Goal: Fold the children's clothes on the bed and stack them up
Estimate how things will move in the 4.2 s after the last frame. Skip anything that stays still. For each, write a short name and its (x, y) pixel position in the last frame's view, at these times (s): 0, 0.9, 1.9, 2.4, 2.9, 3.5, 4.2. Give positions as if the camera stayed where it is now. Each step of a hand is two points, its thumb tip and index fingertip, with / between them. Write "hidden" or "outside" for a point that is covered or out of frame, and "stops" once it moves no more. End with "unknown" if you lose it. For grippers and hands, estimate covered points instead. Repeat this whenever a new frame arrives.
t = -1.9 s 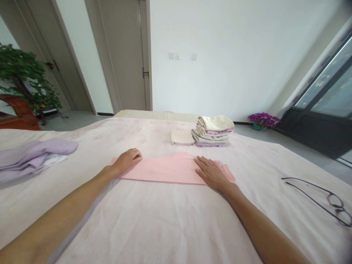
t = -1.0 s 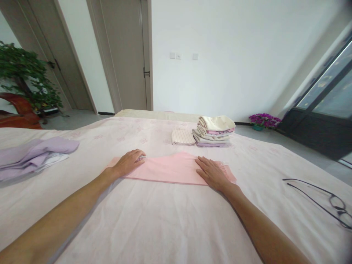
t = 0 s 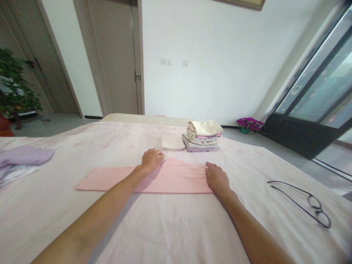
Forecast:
pink children's pants: (158, 179) (161, 179) (157, 179) (157, 179) (157, 179) (151, 179) (152, 179)
left hand: (163, 155)/(162, 157) (176, 162)/(174, 165) (184, 176)/(185, 165) (157, 176)/(159, 163) (90, 163)/(93, 156) (85, 177)/(84, 179) (89, 176)/(86, 177)
right hand: (208, 168)/(207, 163) (207, 169)/(205, 163) (193, 176)/(195, 165) (196, 175)/(197, 164) (196, 175)/(197, 165) (202, 172)/(200, 165) (200, 171)/(199, 168)

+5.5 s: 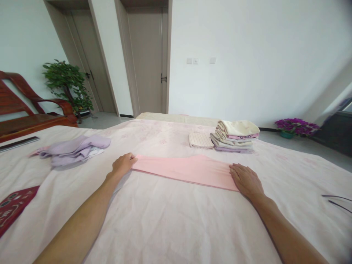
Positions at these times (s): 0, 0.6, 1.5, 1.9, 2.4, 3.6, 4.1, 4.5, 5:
left hand: (136, 159)/(134, 161) (136, 158)/(139, 156) (135, 158)/(137, 155) (164, 165)/(165, 155) (154, 166)/(155, 157) (132, 162)/(130, 162) (136, 163)/(130, 167) (133, 163)/(129, 165) (132, 163)/(129, 161)
right hand: (233, 171)/(230, 167) (232, 171)/(230, 167) (230, 175)/(229, 166) (224, 177)/(221, 167) (227, 178)/(225, 167) stops

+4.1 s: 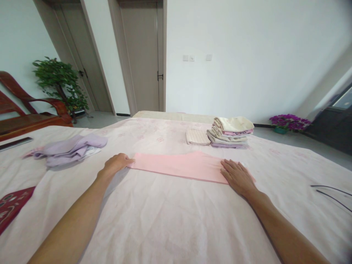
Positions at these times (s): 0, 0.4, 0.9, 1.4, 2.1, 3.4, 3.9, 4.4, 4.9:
left hand: (134, 161)/(128, 165) (131, 161)/(127, 163) (130, 161)/(127, 160) (137, 158)/(136, 160) (138, 156)/(136, 157) (135, 154)/(134, 156) (136, 156)/(131, 157) (137, 157)/(130, 160) (147, 151)/(144, 154)

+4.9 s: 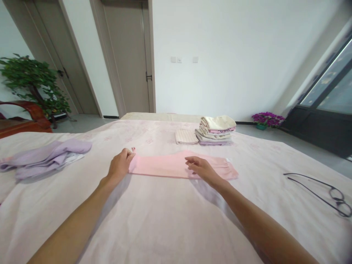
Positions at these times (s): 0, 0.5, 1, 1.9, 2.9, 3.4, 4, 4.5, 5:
pink children's pants: (176, 166) (187, 162) (191, 164) (200, 166) (201, 167) (200, 167) (200, 168) (197, 166) (165, 164)
left hand: (134, 154)/(131, 157) (164, 162)/(162, 157) (159, 170)/(161, 158) (174, 173)/(178, 164) (178, 176)/(181, 176) (177, 178)/(180, 177) (179, 159)/(174, 162) (175, 155)/(172, 155) (143, 157)/(141, 153)
right hand: (189, 165)/(185, 160) (165, 157)/(163, 163) (172, 159)/(172, 157) (226, 160)/(220, 153) (230, 166)/(226, 160) (230, 168)/(226, 162) (224, 164)/(231, 165) unknown

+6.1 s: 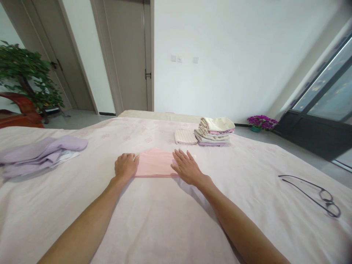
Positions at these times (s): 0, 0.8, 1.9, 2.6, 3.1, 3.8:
pink children's pants: (158, 163) (160, 162) (177, 160) (180, 162) stops
left hand: (138, 156)/(135, 156) (142, 157)/(141, 155) (167, 170)/(166, 155) (170, 174)/(175, 168) (165, 162)/(171, 157) (175, 170)/(175, 159)
right hand: (172, 166)/(172, 154) (161, 173)/(159, 163) (180, 157)/(176, 152) (190, 162)/(186, 154) (188, 155)/(185, 147) (185, 160)/(194, 155)

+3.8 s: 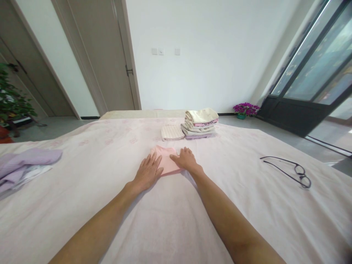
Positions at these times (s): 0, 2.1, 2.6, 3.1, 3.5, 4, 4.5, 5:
pink children's pants: (167, 161) hidden (171, 129) stops
left hand: (161, 168)/(161, 157) (141, 159)/(139, 150) (141, 159)/(139, 149) (141, 159)/(141, 151) (141, 159)/(142, 151) (141, 159)/(143, 152) (148, 163)/(150, 157) (85, 164)/(88, 156)

